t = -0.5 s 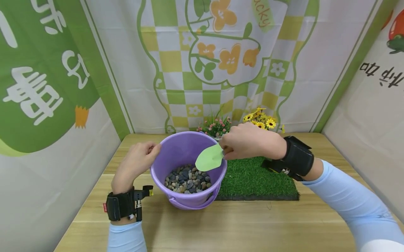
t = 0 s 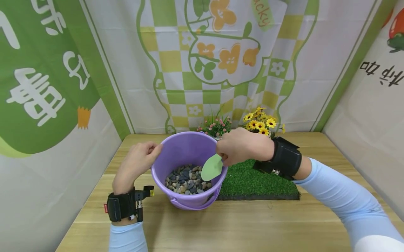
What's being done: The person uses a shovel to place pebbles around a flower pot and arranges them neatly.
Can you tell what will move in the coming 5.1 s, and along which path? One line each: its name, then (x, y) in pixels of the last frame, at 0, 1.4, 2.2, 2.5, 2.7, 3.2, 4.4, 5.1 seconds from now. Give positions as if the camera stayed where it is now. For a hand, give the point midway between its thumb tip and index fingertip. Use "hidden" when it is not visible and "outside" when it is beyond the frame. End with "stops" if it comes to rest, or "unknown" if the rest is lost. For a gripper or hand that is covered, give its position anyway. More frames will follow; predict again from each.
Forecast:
light green shovel: (212, 167) (208, 180) (207, 182) (210, 183) (208, 185) (207, 183) (196, 182) (190, 182)
right hand: (221, 157) (213, 166) (210, 169) (210, 171) (207, 172) (208, 173) (200, 178) (194, 180)

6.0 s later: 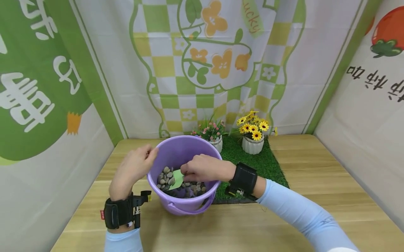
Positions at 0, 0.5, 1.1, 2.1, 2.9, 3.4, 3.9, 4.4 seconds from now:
light green shovel: (175, 179) (173, 179) (172, 171) (172, 162) (186, 152) (198, 143) (212, 138) (220, 138)
scoopful of gray and tan pebbles: (167, 178) (166, 180) (164, 171) (165, 162) (178, 151) (191, 142) (205, 137) (213, 137)
right hand: (182, 179) (182, 176) (181, 168) (184, 162) (196, 151) (209, 144) (222, 140) (229, 141)

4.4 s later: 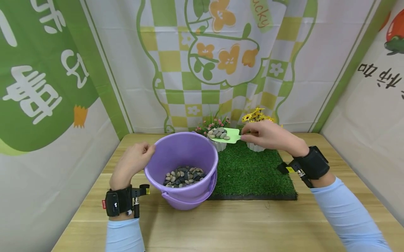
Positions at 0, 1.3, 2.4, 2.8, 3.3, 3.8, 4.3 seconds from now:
light green shovel: (225, 135) (249, 141) (258, 148) (259, 152) (261, 153) (264, 156) (267, 158)
scoopful of gray and tan pebbles: (218, 134) (242, 139) (252, 146) (252, 150) (255, 151) (258, 153) (261, 155)
right hand: (235, 138) (256, 144) (264, 152) (263, 156) (265, 157) (268, 160) (271, 161)

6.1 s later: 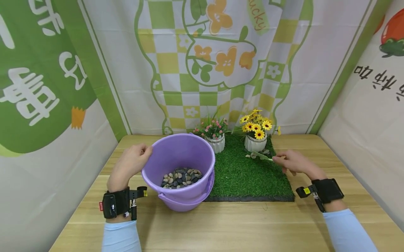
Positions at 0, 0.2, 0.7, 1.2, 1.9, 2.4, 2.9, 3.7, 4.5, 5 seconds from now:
light green shovel: (263, 156) (261, 152) (263, 148) (254, 143) (244, 136) (235, 134) (227, 137) (209, 143) (198, 155) (197, 167)
right hand: (265, 159) (266, 155) (266, 151) (262, 146) (254, 139) (246, 136) (237, 138) (219, 143) (204, 151) (202, 157)

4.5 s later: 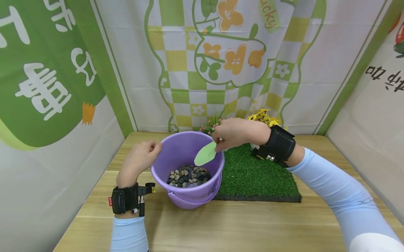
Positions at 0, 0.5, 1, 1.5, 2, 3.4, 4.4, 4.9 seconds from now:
light green shovel: (206, 153) (204, 165) (204, 169) (201, 175) (199, 178) (186, 178) (186, 179) (184, 174)
right hand: (212, 150) (210, 155) (205, 160) (202, 166) (199, 169) (192, 173) (192, 175) (191, 169)

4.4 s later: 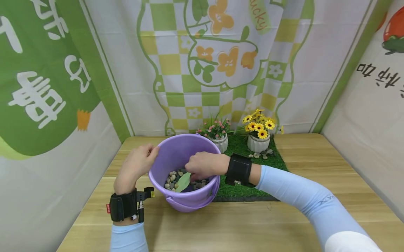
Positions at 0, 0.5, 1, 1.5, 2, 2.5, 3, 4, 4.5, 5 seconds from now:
light green shovel: (183, 182) (181, 177) (179, 179) (177, 180) (174, 177) (173, 173) (173, 168) (174, 160) (176, 157) (179, 155)
scoopful of cream and dark pebbles: hidden hidden hidden (167, 182) (164, 179) (164, 173) (163, 167) (164, 158) (166, 155) (170, 153)
right hand: (189, 178) (188, 171) (184, 176) (184, 176) (184, 172) (183, 170) (184, 166) (185, 161) (187, 159) (191, 156)

